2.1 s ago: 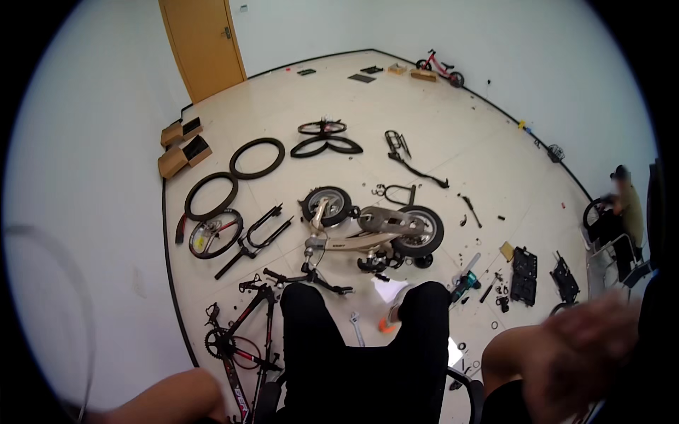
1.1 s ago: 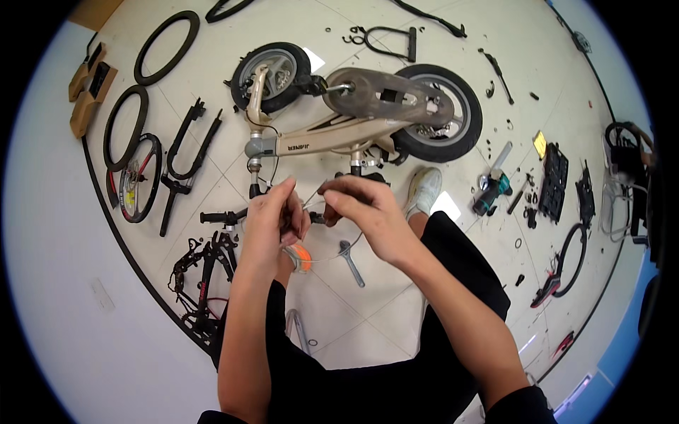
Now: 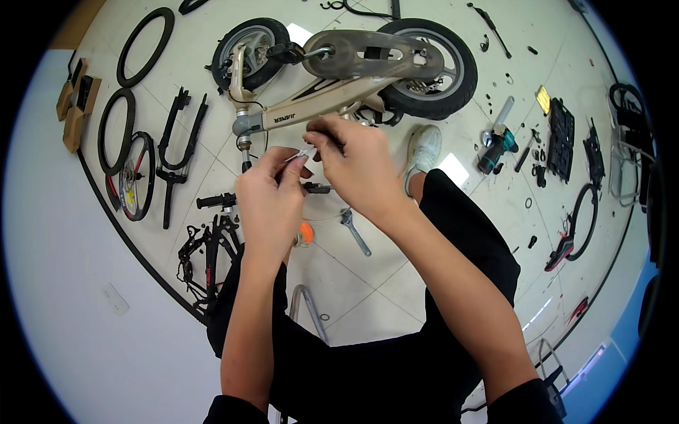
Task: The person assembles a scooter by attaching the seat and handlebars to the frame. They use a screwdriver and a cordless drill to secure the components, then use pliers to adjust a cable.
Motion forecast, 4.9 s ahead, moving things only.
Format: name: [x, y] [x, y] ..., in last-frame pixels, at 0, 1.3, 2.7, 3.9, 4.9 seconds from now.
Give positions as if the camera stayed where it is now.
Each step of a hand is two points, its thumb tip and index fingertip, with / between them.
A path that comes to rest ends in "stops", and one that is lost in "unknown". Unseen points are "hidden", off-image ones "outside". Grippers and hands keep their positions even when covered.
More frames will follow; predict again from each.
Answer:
coiled silver cable: [302, 159] [296, 222] [273, 245] [242, 244] hidden
yellow-handled pliers: hidden hidden hidden [470, 239] [378, 145]
left hand: [299, 159]/[299, 157] [277, 181]/[277, 186] [276, 232]/[276, 240] [254, 252]/[254, 256] [363, 157]/[356, 152]
right hand: [316, 139]/[313, 126] [320, 178]/[306, 169] [428, 205]/[433, 207] [463, 245]/[465, 245] [382, 158]/[383, 162]

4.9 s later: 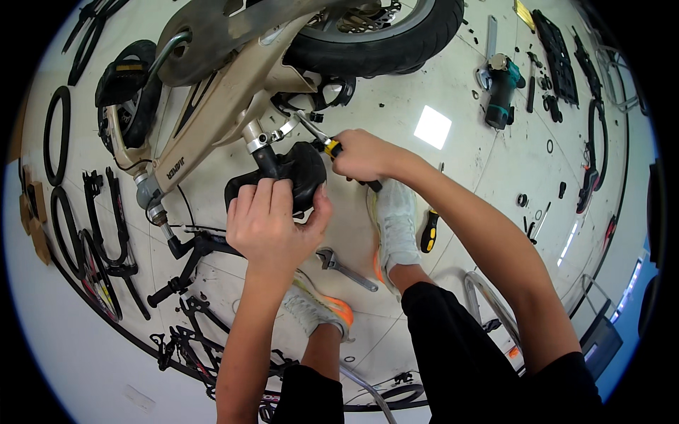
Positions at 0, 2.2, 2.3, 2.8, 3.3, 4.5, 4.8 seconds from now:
yellow-handled pliers: [333, 147] [351, 148] [340, 138] [360, 129] [359, 128] [466, 236] [466, 236]
teal cordless drill: [502, 88] [502, 88] [502, 88] [502, 88] [502, 88] [500, 92] [492, 145]
beige JIANER scooter bike: [225, 106] [225, 106] [225, 106] [225, 106] [219, 108] [207, 118] [212, 109]
left hand: [308, 189]/[290, 188] [309, 188]/[291, 189] [309, 187]/[289, 189] [310, 186]/[292, 188] [303, 186]/[286, 191] [263, 184]/[258, 177] [269, 181]/[265, 174]
right hand: [347, 166]/[352, 169] [345, 165]/[352, 170] [343, 154]/[355, 158] [360, 147]/[364, 153] [366, 146]/[369, 140] [485, 108]/[502, 107] [482, 155]/[497, 150]

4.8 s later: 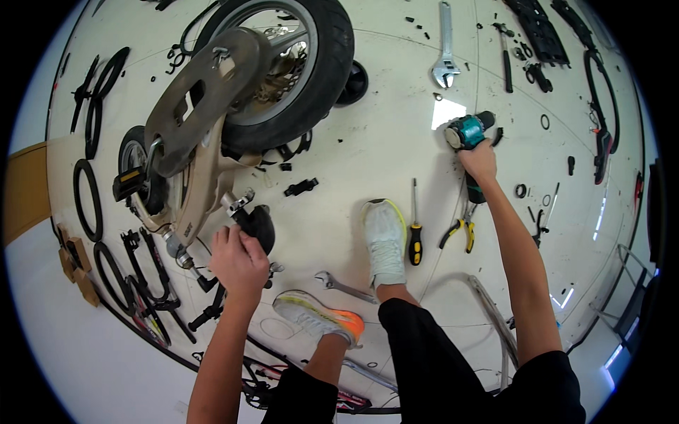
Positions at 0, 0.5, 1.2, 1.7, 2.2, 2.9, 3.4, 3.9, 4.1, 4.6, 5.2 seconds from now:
teal cordless drill: [470, 143] [428, 188] [274, 233] [238, 232] [233, 227] [217, 231] [219, 226] [385, 195] [451, 168] [454, 162] [457, 167]
beige JIANER scooter bike: [204, 180] [202, 183] [191, 207] [195, 214] [196, 210] [197, 211] [195, 208] [199, 198] stops
left hand: [244, 238]/[241, 233] [242, 236]/[241, 237] [271, 231]/[262, 242] [281, 244]/[269, 234] [284, 241]/[270, 231] [281, 240]/[271, 229] [284, 242]/[273, 230] [288, 245]/[273, 232] [289, 246]/[275, 230] [224, 305]/[204, 297] [255, 321]/[246, 320]
right hand: [465, 155]/[483, 144] [435, 218]/[402, 181] [321, 238]/[301, 211] [279, 242]/[273, 213] [269, 243]/[265, 210] [254, 244]/[241, 222] [257, 246]/[251, 223] [394, 215]/[385, 194] [448, 179]/[448, 167] [454, 174]/[469, 151] [459, 175]/[471, 151]

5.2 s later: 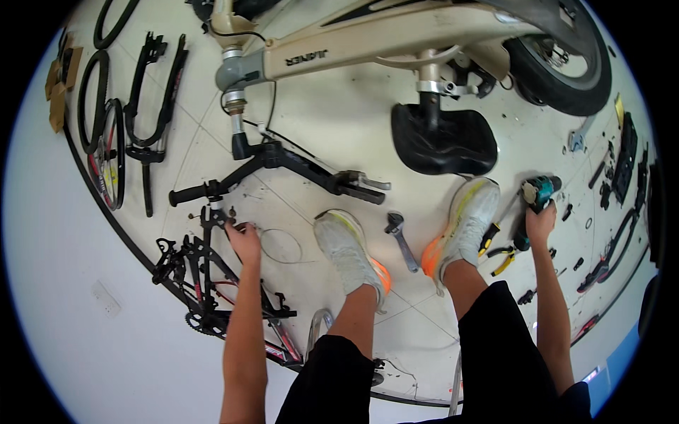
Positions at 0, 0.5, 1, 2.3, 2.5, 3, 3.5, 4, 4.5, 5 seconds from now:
beige JIANER scooter bike: [382, 37] [382, 37] [382, 37] [382, 37] [382, 37] [382, 37] [382, 37] [382, 37] [382, 37] [395, 31]
small metal screw: hidden hidden hidden hidden hidden [357, 254] [382, 248] [423, 210] hidden hidden
left hand: [248, 225]/[234, 218] [248, 224]/[233, 217] [242, 196]/[239, 198] [246, 209]/[241, 207] [249, 209]/[247, 206] [349, 256]/[357, 237] [369, 247]/[390, 234] [340, 185]/[362, 192] [353, 199]/[367, 190] [335, 248]/[380, 226]
right hand: [533, 209]/[551, 199] [463, 224]/[473, 196] [445, 224]/[445, 200] [427, 232]/[422, 214] [427, 230]/[422, 213] [407, 255]/[399, 236] [399, 254]/[389, 240] [432, 207]/[417, 204] [405, 171]/[397, 170] [372, 200]/[367, 204]

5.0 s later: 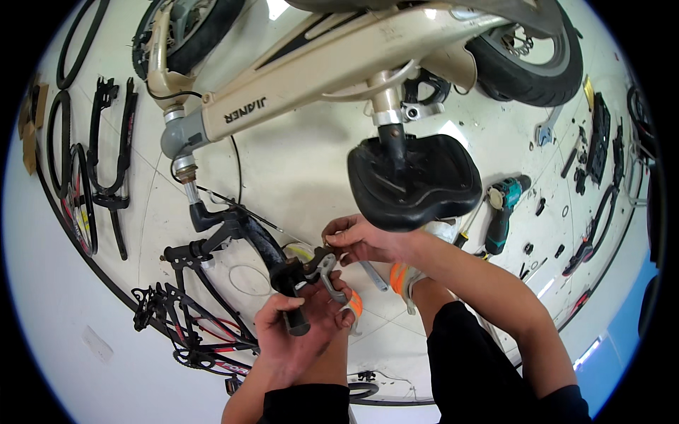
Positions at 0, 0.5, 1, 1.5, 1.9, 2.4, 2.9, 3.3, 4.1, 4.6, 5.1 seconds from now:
small metal screw: hidden hidden hidden hidden hidden hidden hidden [358, 267] [213, 108] stops
left hand: [289, 301]/[333, 272] [321, 285]/[347, 260] [322, 284]/[349, 261] [330, 270]/[347, 253] [339, 246]/[348, 244] [338, 233]/[356, 236] [358, 271]/[360, 260] [356, 267]/[357, 256] [209, 108]/[209, 107] [212, 105]/[209, 105] [194, 118]/[199, 109]
right hand: [328, 239]/[324, 242] [338, 235]/[342, 239] [338, 241]/[350, 258] [336, 232]/[350, 248] [350, 222]/[353, 227] [409, 203]/[403, 206] [371, 256]/[369, 250] [361, 263]/[359, 259] [390, 267]/[380, 233] [383, 263]/[371, 239] [381, 261]/[372, 248]

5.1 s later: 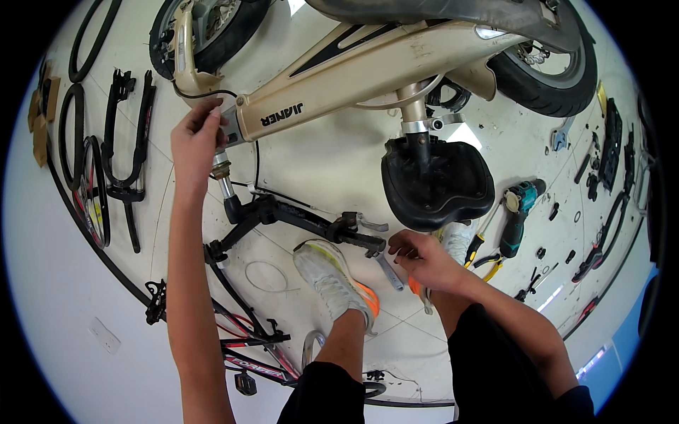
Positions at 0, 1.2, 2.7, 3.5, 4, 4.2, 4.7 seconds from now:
teal cordless drill: [519, 209] [518, 207] [158, 173] [188, 155] [186, 154] stops
left hand: [218, 111]/[223, 103] [354, 219]/[355, 209] [175, 174]/[189, 172] [202, 151]/[211, 163] [198, 153]/[209, 163] [197, 152]/[207, 163] [193, 149]/[205, 161]
right hand: [401, 259]/[393, 246] [510, 217]/[525, 212] [411, 284]/[404, 264] [418, 272]/[415, 252] stops

